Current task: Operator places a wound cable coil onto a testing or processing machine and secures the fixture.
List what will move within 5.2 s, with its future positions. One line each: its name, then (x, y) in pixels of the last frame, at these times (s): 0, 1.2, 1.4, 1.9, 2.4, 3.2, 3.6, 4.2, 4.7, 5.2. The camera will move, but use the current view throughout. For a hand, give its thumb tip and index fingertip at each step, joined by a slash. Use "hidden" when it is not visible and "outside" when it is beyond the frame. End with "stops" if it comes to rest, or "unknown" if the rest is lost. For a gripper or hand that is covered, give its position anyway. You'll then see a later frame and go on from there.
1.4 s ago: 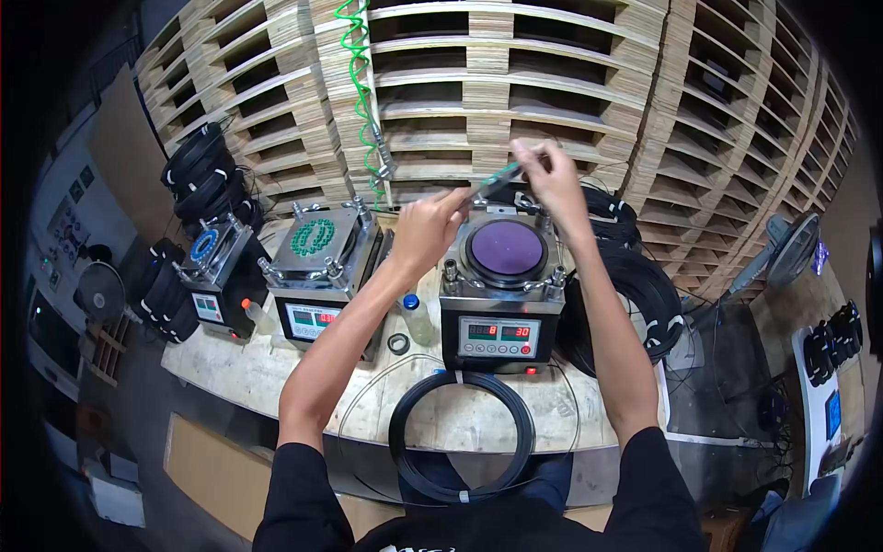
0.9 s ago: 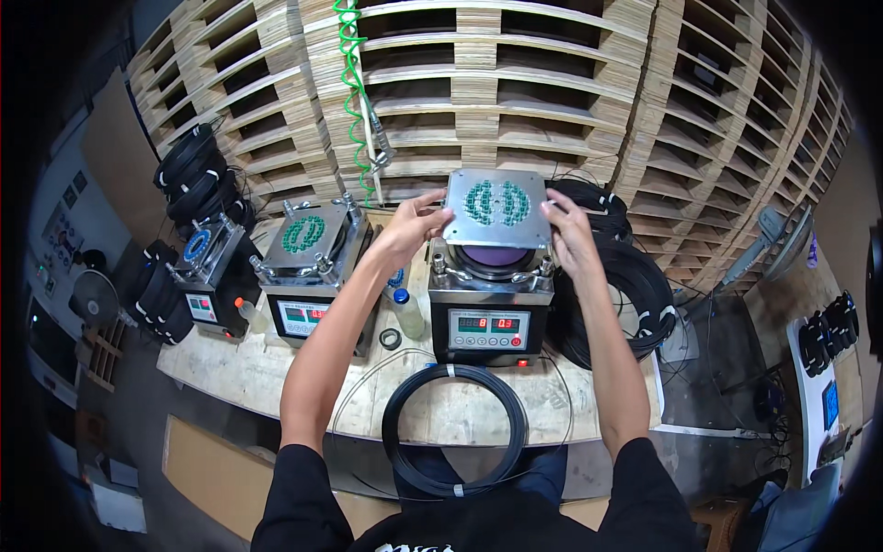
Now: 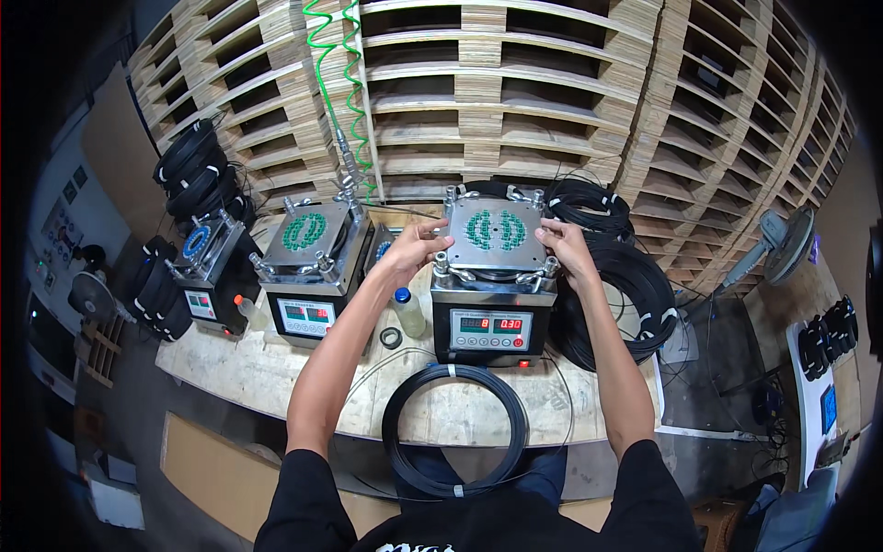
black cable coil with white tape and blue connectors: (454, 431) (454, 431) (454, 431) (450, 429) (451, 437) (359, 461) (344, 439) (232, 267) (255, 268) (274, 283)
left hand: (450, 241)/(449, 225) (450, 243)/(447, 227) (402, 276)/(403, 263) (446, 389)/(429, 352) (440, 388)/(436, 371) (352, 405)/(345, 375) (348, 401)/(354, 370) (264, 244)/(260, 212) (291, 237)/(292, 209) (292, 215)/(303, 211)
right hand: (535, 231)/(540, 222) (533, 232)/(536, 226) (565, 258)/(560, 251) (494, 389)/(501, 372) (486, 396)/(492, 373) (425, 410)/(409, 371) (416, 434)/(408, 383) (282, 248)/(302, 209) (310, 236)/(330, 209) (328, 211)/(340, 213)

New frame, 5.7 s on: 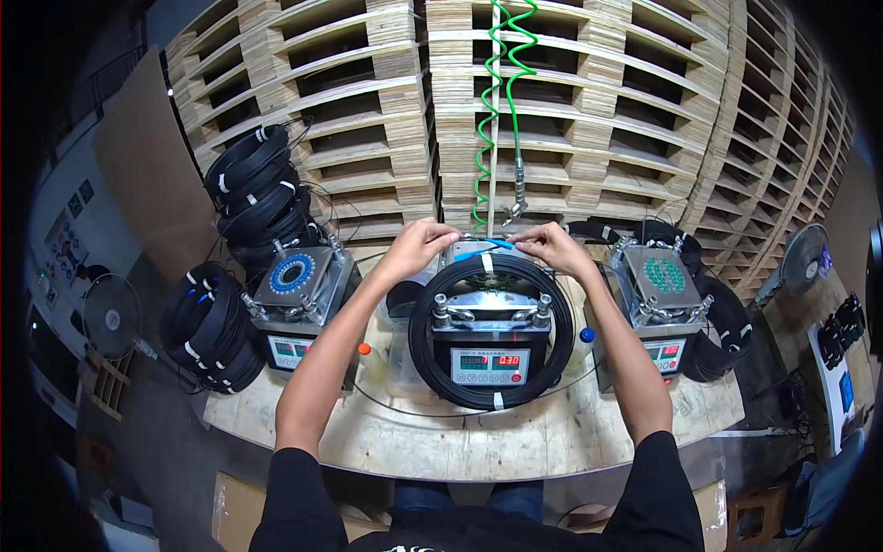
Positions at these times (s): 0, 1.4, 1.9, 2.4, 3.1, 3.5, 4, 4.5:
left hand: (454, 238)/(455, 233) (464, 247)/(468, 237) (461, 245)/(462, 237) (458, 244)/(459, 238) (472, 244)/(469, 243) (479, 242)/(481, 241) (465, 232)/(464, 234) (420, 214)/(436, 228)
right hand: (515, 246)/(507, 239) (513, 248)/(508, 242) (506, 237)/(510, 238) (495, 244)/(500, 246) (537, 258)/(530, 246) (533, 258)/(530, 255) (534, 209)/(525, 215) (524, 195)/(517, 215)

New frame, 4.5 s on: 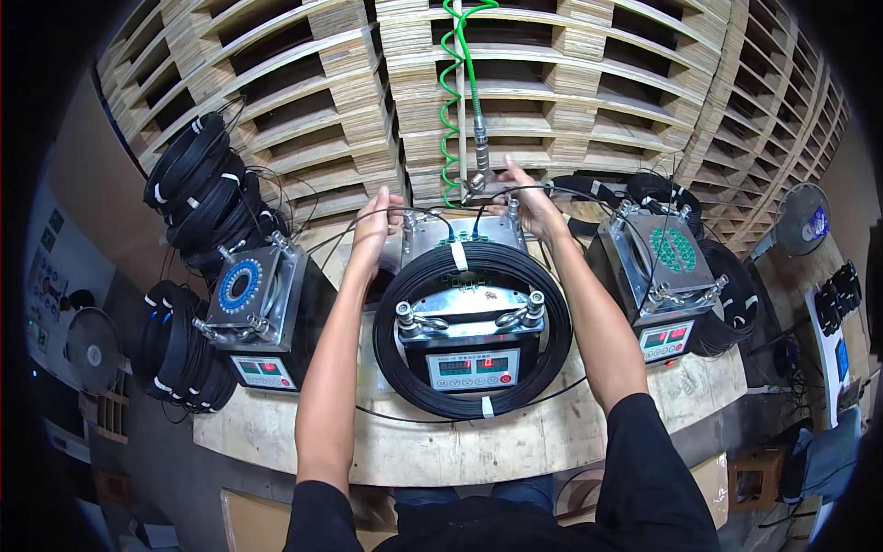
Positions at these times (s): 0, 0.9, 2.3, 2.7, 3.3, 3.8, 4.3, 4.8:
left hand: (381, 190)/(402, 203) (405, 175)/(446, 199) (409, 177)/(446, 196) (413, 178)/(447, 193) (414, 176)/(449, 201) (406, 195)/(413, 188) (395, 199)/(405, 199) (402, 203)/(411, 199)
right hand: (508, 156)/(500, 179) (538, 192)/(530, 185) (531, 195)/(524, 203) (526, 191)/(525, 206) (525, 193)/(522, 205) (524, 191)/(526, 208) (539, 194)/(529, 198) (533, 192)/(527, 204)

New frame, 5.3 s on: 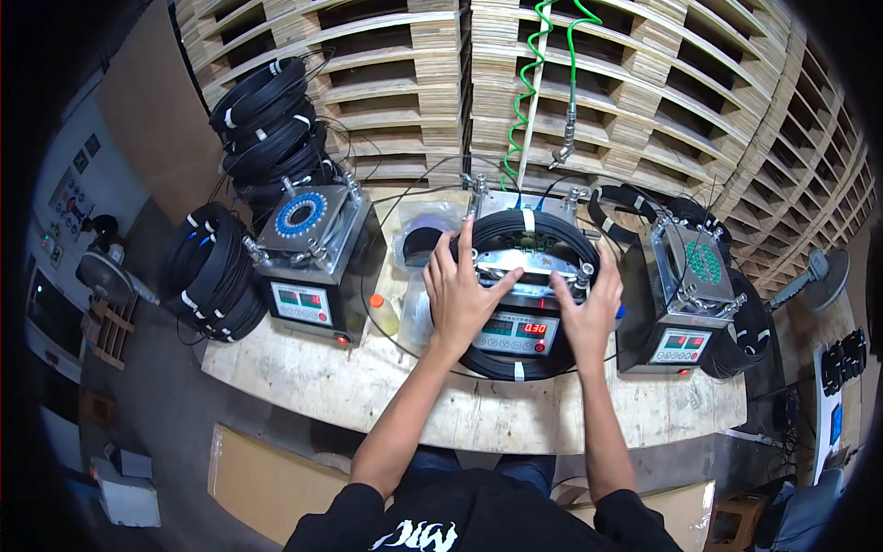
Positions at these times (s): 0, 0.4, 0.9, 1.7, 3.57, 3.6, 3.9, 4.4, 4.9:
left hand: (518, 272)/(465, 220) (467, 284)/(452, 250) (443, 279)/(434, 281) (449, 276)/(445, 275) (445, 277)/(443, 275) (445, 277)/(443, 275) (447, 278)/(445, 278) (443, 269)/(444, 268) (444, 270)/(444, 267)
right hand: (556, 275)/(601, 246) (557, 295)/(595, 266) (570, 305)/(592, 294) (579, 306)/(599, 296) (596, 297)/(604, 292) (592, 299)/(601, 295) (599, 294)/(602, 297) (518, 388)/(533, 360) (520, 383)/(530, 344)

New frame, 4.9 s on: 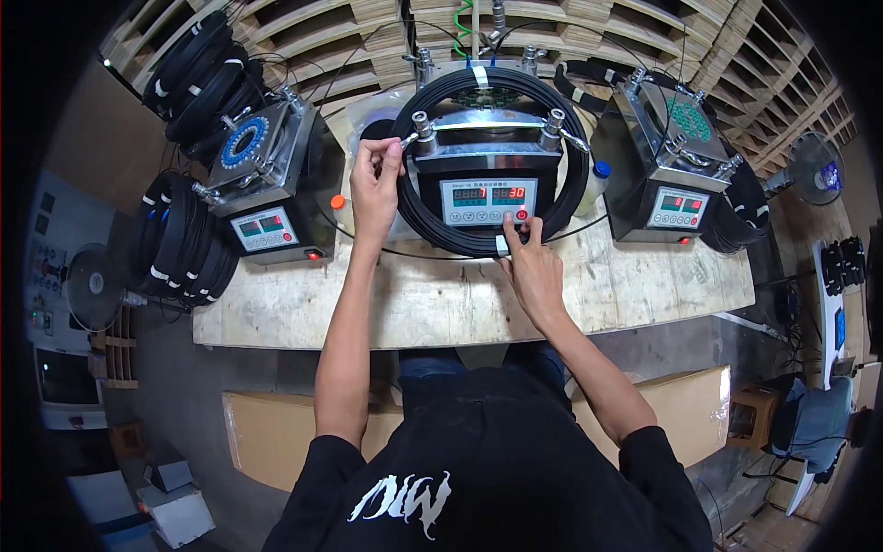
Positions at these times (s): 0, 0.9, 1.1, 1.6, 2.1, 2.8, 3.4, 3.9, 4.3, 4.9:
left hand: (398, 145)/(399, 145) (405, 147)/(403, 147) (404, 148)/(400, 151) (373, 105)/(377, 114) (404, 63)/(414, 61) (415, 227)/(400, 212) (359, 162)/(389, 146) (418, 62)/(452, 82) (409, 62)/(424, 74) (385, 55)/(406, 70)
right hand: (509, 262)/(512, 217) (568, 228)/(571, 206) (581, 156)/(590, 145) (581, 93)/(576, 104) (537, 51)/(536, 65) (551, 253)/(551, 244) (611, 156)/(603, 139) (573, 66)/(540, 82) (549, 42)/(527, 63) (565, 48)/(524, 66)

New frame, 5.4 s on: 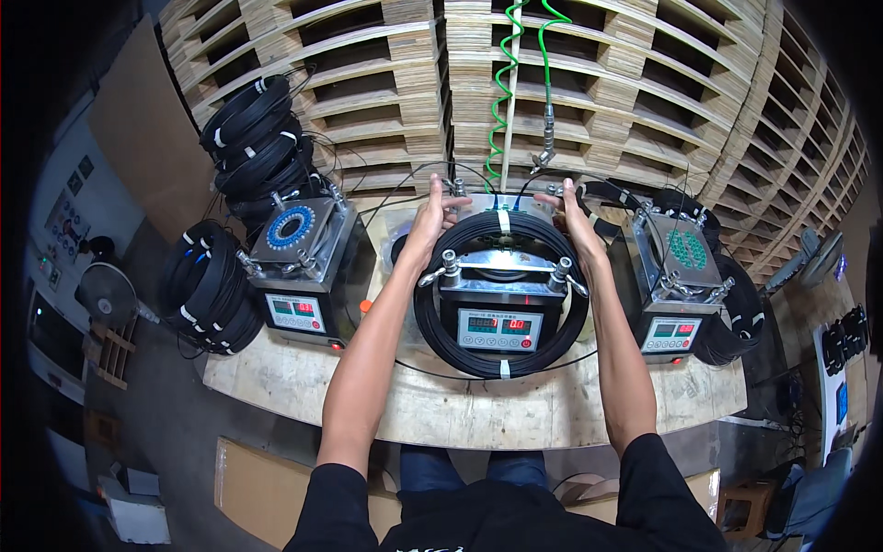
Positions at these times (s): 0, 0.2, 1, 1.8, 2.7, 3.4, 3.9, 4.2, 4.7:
left hand: (435, 178)/(469, 205) (433, 177)/(450, 188) (431, 174)/(454, 187) (451, 179)/(473, 190) (447, 182)/(457, 174) (450, 184)/(454, 172) (444, 185)/(446, 177) (454, 187)/(461, 177) (450, 187)/(451, 175)
right hand: (570, 179)/(536, 200) (576, 181)/(547, 194) (579, 180)/(546, 193) (572, 182)/(542, 190) (578, 185)/(563, 180) (572, 185)/(556, 187) (570, 186)/(557, 180) (570, 188)/(565, 182) (568, 188)/(557, 182)

